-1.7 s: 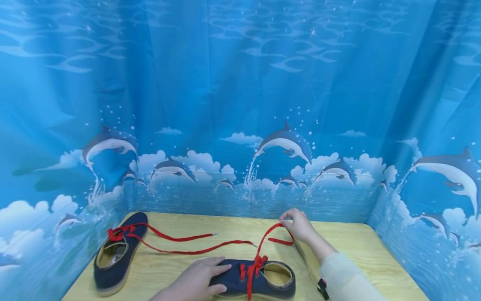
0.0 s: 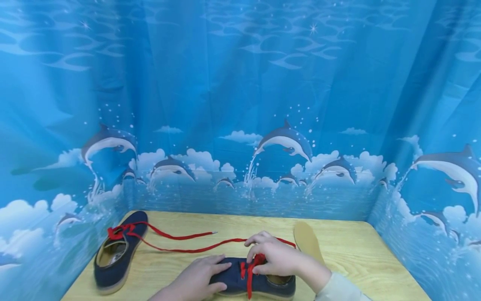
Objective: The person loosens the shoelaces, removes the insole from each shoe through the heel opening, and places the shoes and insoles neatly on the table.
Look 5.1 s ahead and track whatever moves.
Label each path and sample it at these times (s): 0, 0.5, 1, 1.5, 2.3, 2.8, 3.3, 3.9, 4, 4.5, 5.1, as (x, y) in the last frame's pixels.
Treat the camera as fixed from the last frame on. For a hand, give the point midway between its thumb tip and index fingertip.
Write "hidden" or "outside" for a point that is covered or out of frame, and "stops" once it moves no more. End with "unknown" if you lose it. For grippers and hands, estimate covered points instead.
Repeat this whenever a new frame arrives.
red shoelace: (255, 263) (250, 266) (259, 253) (261, 251) (262, 253) (261, 254) (261, 254) (261, 256) (262, 256) (262, 251) (264, 248)
right hand: (249, 269) (248, 267) (255, 231) (268, 206) (273, 220) (274, 232) (264, 241) (261, 254) (262, 252) (270, 221) (277, 205)

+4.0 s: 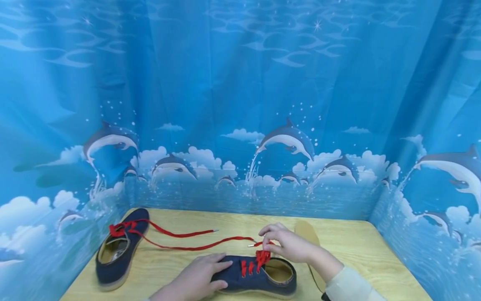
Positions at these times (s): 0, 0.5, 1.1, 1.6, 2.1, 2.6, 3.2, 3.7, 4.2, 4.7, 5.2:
right hand: (263, 250) (271, 219) (279, 204) (277, 213) (277, 219) (271, 234) (264, 264) (257, 262) (255, 264) (258, 257) (259, 253)

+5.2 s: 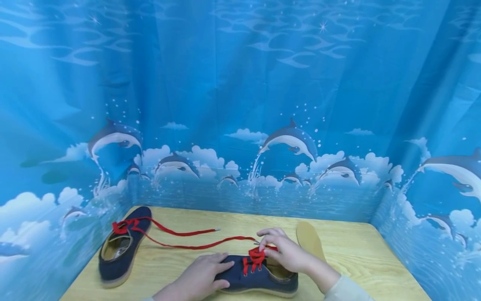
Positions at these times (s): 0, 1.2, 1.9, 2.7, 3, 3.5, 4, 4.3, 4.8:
red shoelace: (257, 255) (267, 245) (269, 240) (267, 254) stops
right hand: (261, 253) (284, 205) (299, 187) (289, 229) (276, 235) (265, 251) (269, 255) (272, 239) (279, 222)

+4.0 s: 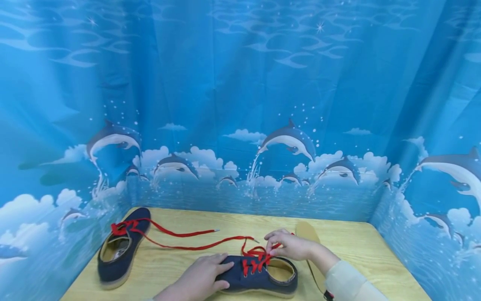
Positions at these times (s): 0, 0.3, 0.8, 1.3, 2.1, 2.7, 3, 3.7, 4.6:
left hand: (234, 278) (233, 278) (234, 277) (234, 278) (233, 278) (233, 273) (234, 265) (237, 256) (242, 245)
right hand: (269, 255) (271, 239) (278, 222) (279, 232) (278, 260) (280, 264) (283, 267) (285, 274) (278, 273)

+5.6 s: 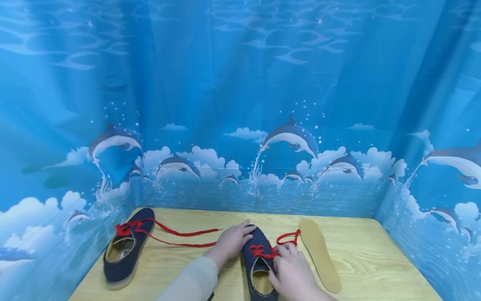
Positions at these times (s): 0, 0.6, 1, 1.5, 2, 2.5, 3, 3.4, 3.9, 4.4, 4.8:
left hand: (255, 232) (251, 247) (254, 262) (246, 259) (235, 264) (243, 263) (249, 249) (242, 254) (234, 256) (240, 258) (243, 267)
right hand: (274, 275) (267, 266) (265, 262) (272, 259) (279, 260) (272, 259) (268, 254) (272, 252) (280, 254) (274, 255) (273, 265)

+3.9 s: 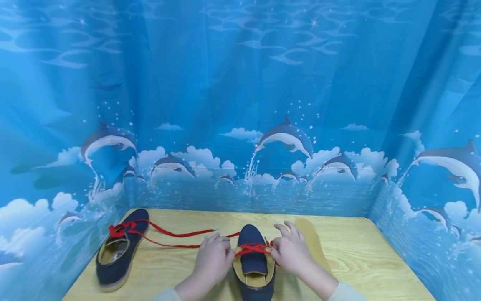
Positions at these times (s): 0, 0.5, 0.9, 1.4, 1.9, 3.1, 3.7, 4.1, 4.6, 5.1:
left hand: (229, 256) (235, 258) (239, 267) (241, 267) (240, 244) (251, 231) (246, 235) (240, 238) (235, 242) (243, 242)
right hand: (275, 254) (270, 254) (268, 264) (268, 267) (267, 268) (266, 272) (271, 268) (274, 262) (275, 256) (281, 260)

